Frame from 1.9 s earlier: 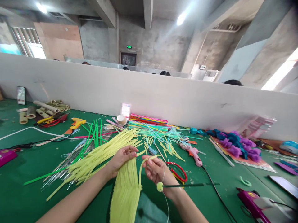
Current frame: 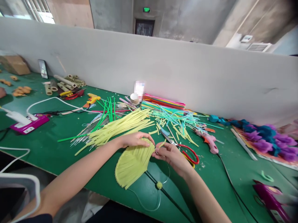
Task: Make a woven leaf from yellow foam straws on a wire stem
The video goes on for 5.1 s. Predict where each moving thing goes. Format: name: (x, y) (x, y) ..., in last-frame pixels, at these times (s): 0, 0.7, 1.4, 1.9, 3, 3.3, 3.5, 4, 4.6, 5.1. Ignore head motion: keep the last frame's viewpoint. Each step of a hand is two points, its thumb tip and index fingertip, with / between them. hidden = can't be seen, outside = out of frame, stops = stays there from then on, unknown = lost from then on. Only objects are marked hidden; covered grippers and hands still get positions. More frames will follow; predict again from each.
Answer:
yellow woven leaf on wire stem: (134, 162) (159, 130) (164, 128) (162, 129) (168, 124) (171, 126) (168, 126) (158, 130) (165, 128) (163, 128)
left hand: (152, 146)/(155, 145) (148, 130)/(149, 136) (150, 138)/(147, 140) (152, 138)/(152, 139) (148, 125)/(154, 137) (151, 129)/(155, 139) (157, 134)/(156, 136) (154, 137)/(155, 140) (137, 129)/(136, 132) (138, 126)/(143, 127)
right hand: (155, 149)/(156, 148) (178, 134)/(181, 134) (182, 133)/(186, 133) (180, 133)/(184, 134) (171, 139)/(169, 134) (169, 138)/(167, 134) (170, 137)/(170, 134) (170, 138)/(172, 134) (181, 135)/(185, 133) (179, 135)/(183, 134)

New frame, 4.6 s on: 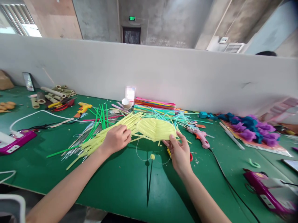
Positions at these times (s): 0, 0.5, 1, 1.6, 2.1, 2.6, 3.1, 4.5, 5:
yellow woven leaf on wire stem: (156, 129) (155, 130) (156, 131) (155, 131) (153, 132) (154, 130) (156, 130) (129, 168) (127, 180)
left hand: (130, 134)/(129, 137) (129, 131)/(135, 131) (142, 151)/(144, 151) (148, 162)/(142, 159) (149, 158)/(147, 156) (143, 148)/(135, 128) (148, 153)/(139, 132) (140, 157)/(142, 147) (144, 162)/(142, 152)
right hand: (171, 135)/(176, 132) (169, 135)/(174, 133) (170, 135)/(175, 134) (170, 135)/(174, 134) (168, 135)/(172, 133) (169, 135)/(172, 133) (171, 134)/(175, 133) (150, 147)/(151, 151) (148, 155)/(148, 154)

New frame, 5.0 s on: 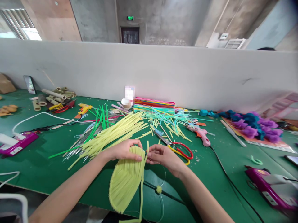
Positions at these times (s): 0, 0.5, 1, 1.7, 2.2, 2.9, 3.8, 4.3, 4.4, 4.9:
left hand: (144, 161)/(142, 151) (147, 164)/(146, 160) (147, 164)/(146, 161) (147, 164)/(144, 162) (147, 163)/(142, 162) (145, 149)/(140, 157) (145, 150)/(142, 154) (144, 150)/(142, 155) (144, 150)/(141, 154) (141, 145)/(141, 147)
right hand: (148, 154)/(148, 153) (145, 155)/(146, 154) (144, 153)/(146, 152) (144, 152)/(145, 158) (143, 154)/(145, 156) (148, 153)/(141, 152) (143, 143)/(146, 161) (141, 148)/(144, 163) (140, 149)/(143, 163) (141, 146)/(145, 158)

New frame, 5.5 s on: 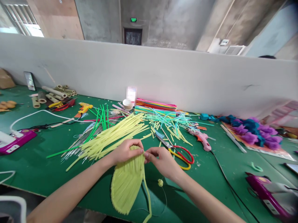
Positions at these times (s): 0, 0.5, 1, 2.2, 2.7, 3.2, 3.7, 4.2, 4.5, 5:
yellow woven leaf on wire stem: (128, 178) (128, 180) (131, 172) (133, 156) (132, 150) (132, 149) stops
left hand: (144, 151)/(143, 153) (145, 151)/(141, 153) (143, 146)/(142, 146) (135, 133)/(133, 134) (128, 127)/(126, 129) (126, 126)/(124, 128) (125, 125)/(123, 127) (124, 126)/(124, 127) (124, 127)/(123, 128) (123, 125)/(121, 126)
right hand: (144, 153)/(144, 162) (142, 152)/(144, 162) (154, 157)/(150, 157) (163, 154)/(161, 148) (153, 156)/(155, 157) (149, 160)/(148, 161) (148, 166)/(147, 161) (148, 163)/(149, 162) (149, 161)/(150, 164) (155, 158)/(149, 160)

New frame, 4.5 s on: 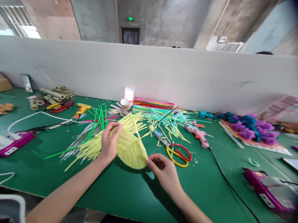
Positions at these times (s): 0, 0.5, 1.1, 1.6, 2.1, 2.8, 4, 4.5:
yellow woven leaf on wire stem: (131, 147) (131, 146) (131, 147) (128, 158) (125, 181) (126, 189) (121, 185) (122, 183)
left hand: (121, 126)/(120, 127) (120, 124)/(118, 126) (122, 125)/(120, 126) (130, 129)/(127, 131) (142, 147)/(140, 149) (147, 152)/(144, 158) (143, 166)/(142, 164) (144, 162)/(141, 160)
right hand: (147, 159)/(148, 162) (152, 156)/(147, 158) (149, 156)/(148, 159) (149, 162)/(145, 161) (155, 155)/(152, 153) (147, 160)/(148, 161) (143, 163)/(146, 163) (141, 162)/(143, 167)

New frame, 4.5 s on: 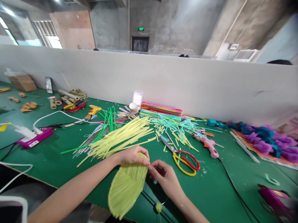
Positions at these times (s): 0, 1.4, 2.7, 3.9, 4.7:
yellow woven leaf on wire stem: (129, 184) (128, 187) (130, 181) (138, 157) (138, 156)
pink hot glue gun: (208, 144) (208, 144) (208, 144) (206, 140) (212, 138)
left hand: (151, 166)/(148, 164) (149, 167)/(148, 166) (150, 158)/(151, 161) (142, 143)/(142, 141) (142, 142)/(142, 141)
right hand: (149, 166)/(150, 171) (152, 163)/(156, 173) (152, 164)/(155, 173) (200, 144)/(200, 144) (205, 143)/(217, 144)

